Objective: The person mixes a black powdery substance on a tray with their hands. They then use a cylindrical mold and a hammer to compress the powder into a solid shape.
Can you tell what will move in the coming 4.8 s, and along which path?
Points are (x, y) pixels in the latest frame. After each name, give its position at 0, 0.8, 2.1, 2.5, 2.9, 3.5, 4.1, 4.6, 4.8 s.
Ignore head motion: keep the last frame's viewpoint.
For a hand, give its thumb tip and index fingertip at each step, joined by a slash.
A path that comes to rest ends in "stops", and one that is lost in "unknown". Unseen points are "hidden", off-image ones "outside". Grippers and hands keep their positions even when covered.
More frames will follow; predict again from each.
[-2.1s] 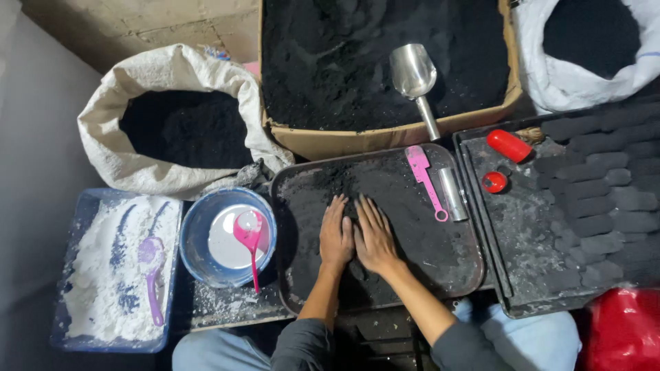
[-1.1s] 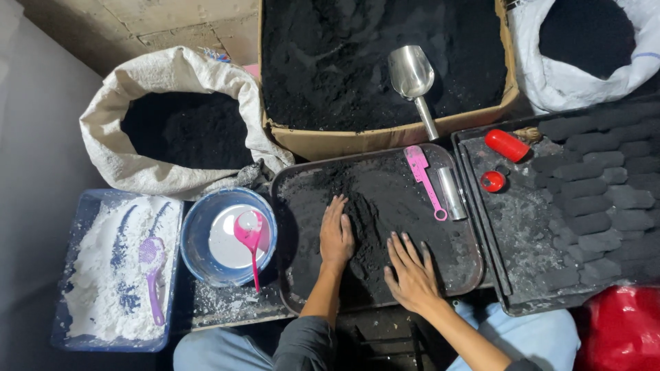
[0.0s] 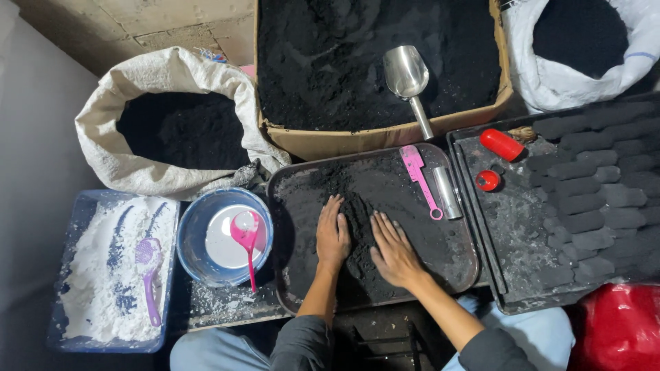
pile of black powder mixture: (359, 233) (348, 218) (339, 220) (346, 217) (347, 219) (344, 230) (353, 237) (344, 236) (351, 231)
left hand: (341, 214)/(343, 199) (338, 206)/(340, 217) (330, 215)/(334, 202) (314, 188)/(304, 174) (334, 197)/(337, 184) (342, 218)/(344, 205) (333, 216)/(331, 218) (327, 216)/(319, 199) (334, 210)/(332, 193)
right hand: (371, 248)/(370, 219) (347, 209)/(353, 220) (346, 219)/(344, 216) (376, 213)/(388, 189) (333, 187)/(329, 173) (351, 221)/(346, 213) (370, 218)/(376, 203) (346, 245)/(355, 215) (360, 218)/(366, 195)

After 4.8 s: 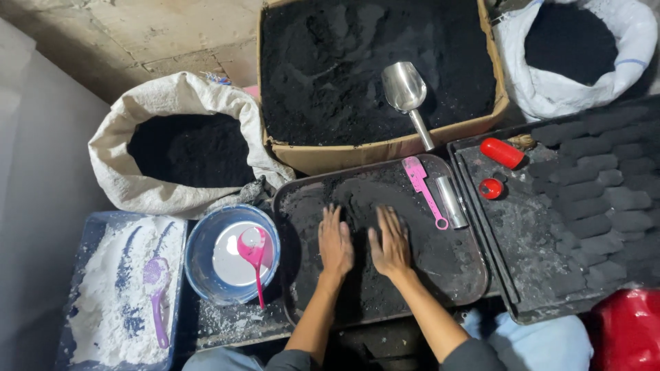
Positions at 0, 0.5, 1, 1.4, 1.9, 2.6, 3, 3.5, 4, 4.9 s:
pile of black powder mixture: (361, 243) (360, 236) (355, 240) (357, 233) (361, 232) (377, 242) (375, 240) (363, 241) (356, 232) (353, 232)
left hand: (343, 223)/(340, 206) (347, 222)/(359, 210) (321, 244)/(309, 227) (345, 229)/(341, 210) (349, 229)/(354, 213) (343, 229)/(343, 220) (343, 229)/(343, 219) (346, 231)/(348, 214) (339, 231)/(345, 221) (341, 230)/(344, 214)
right hand: (370, 230)/(375, 207) (368, 241)/(362, 234) (374, 235)/(376, 216) (350, 212)/(346, 209) (359, 229)/(362, 219) (408, 228)/(404, 218) (385, 204)/(388, 194) (371, 247)/(372, 219) (348, 225)/(358, 232) (351, 228)/(347, 213)

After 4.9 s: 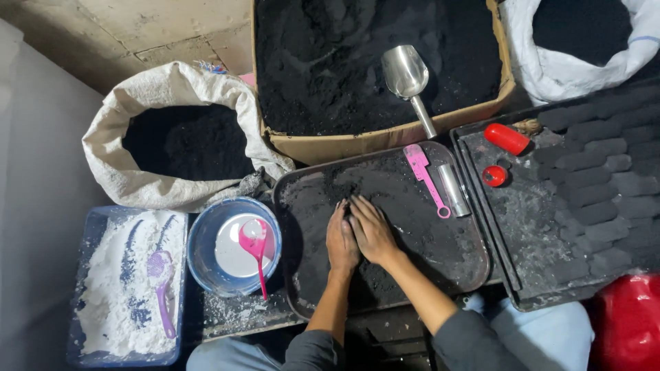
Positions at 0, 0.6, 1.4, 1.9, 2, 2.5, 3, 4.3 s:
pile of black powder mixture: (355, 223) (355, 218) (361, 231) (363, 234) (363, 234) (360, 237) (360, 234) (367, 228)
left hand: (343, 221)/(345, 205) (356, 227)/(343, 202) (387, 253)/(352, 231) (348, 222)/(359, 207) (350, 215)/(365, 212) (342, 212)/(347, 199) (366, 262)/(335, 234) (348, 218)/(347, 199)
right hand: (353, 219)/(349, 203) (349, 216)/(356, 217) (329, 202)/(321, 204) (368, 222)/(356, 219) (364, 216)/(362, 226) (360, 232)/(366, 202) (360, 294)/(369, 232) (367, 206)/(360, 188)

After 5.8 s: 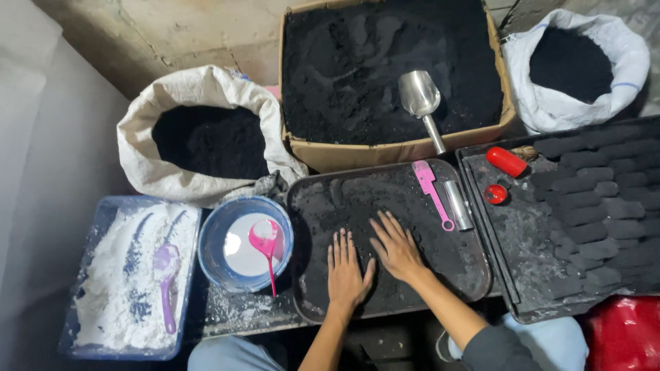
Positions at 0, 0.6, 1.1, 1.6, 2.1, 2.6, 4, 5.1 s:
left hand: (373, 260)/(349, 234) (360, 256)/(345, 235) stops
right hand: (372, 241)/(371, 222) (371, 248)/(367, 226) (354, 237)/(353, 225) (358, 240)/(358, 225) (363, 232)/(367, 210) (359, 243)/(358, 218) (353, 226)/(364, 229) (363, 247)/(364, 221)

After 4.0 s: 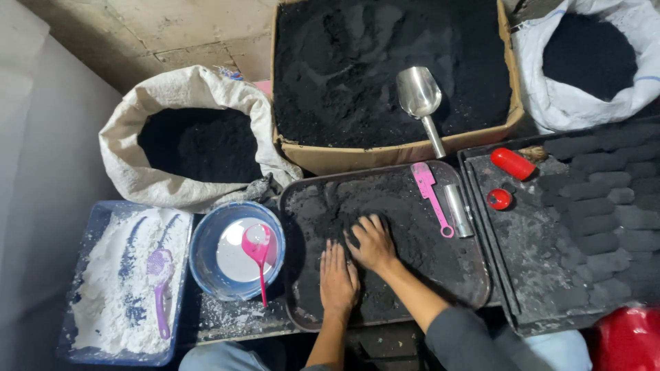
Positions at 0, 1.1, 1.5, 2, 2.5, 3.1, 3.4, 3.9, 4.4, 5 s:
pile of black powder mixture: (359, 246) (361, 248) (361, 246) (367, 246) (361, 249) (364, 244) (356, 243) (369, 242) stops
left hand: (349, 264)/(340, 245) (349, 261)/(342, 239) (350, 262)/(341, 239) (349, 260)/(340, 240) (351, 263)/(340, 244) (350, 264)/(341, 241) (350, 263)/(340, 247) (351, 265)/(337, 248) (352, 229)/(337, 209) (352, 233)/(338, 210)
right hand: (345, 233)/(357, 235) (355, 255)/(358, 228) (348, 229)/(363, 239) (393, 239)/(403, 216) (349, 241)/(352, 235) (368, 223)/(372, 202) (326, 232)/(320, 214) (400, 246)/(415, 219) (367, 238)/(382, 209) (366, 254)/(372, 223)

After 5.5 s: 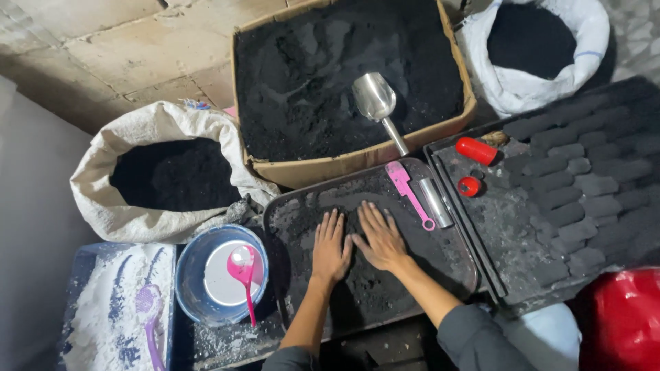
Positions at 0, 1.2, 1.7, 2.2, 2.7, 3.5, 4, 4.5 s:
silver metal cylindrical mold: (436, 203) (436, 203) (436, 203) (436, 203) (436, 203) (430, 221) (341, 298) (296, 293)
pile of black powder mixture: (356, 245) (348, 238) (359, 253) (345, 254) (341, 244) (359, 233) stops
left hand: (350, 238)/(343, 215) (330, 239)/(337, 237) (345, 242)/(344, 234) (318, 263)/(317, 246) (324, 264)/(315, 243) (331, 266)/(329, 243) (337, 306)/(331, 281) (298, 297)/(288, 275)
right hand: (354, 237)/(360, 210) (338, 231)/(347, 246) (365, 246)/(367, 236) (325, 261)/(322, 225) (338, 263)/(335, 242) (424, 234)/(440, 223) (328, 312)/(337, 286) (314, 284)/(295, 259)

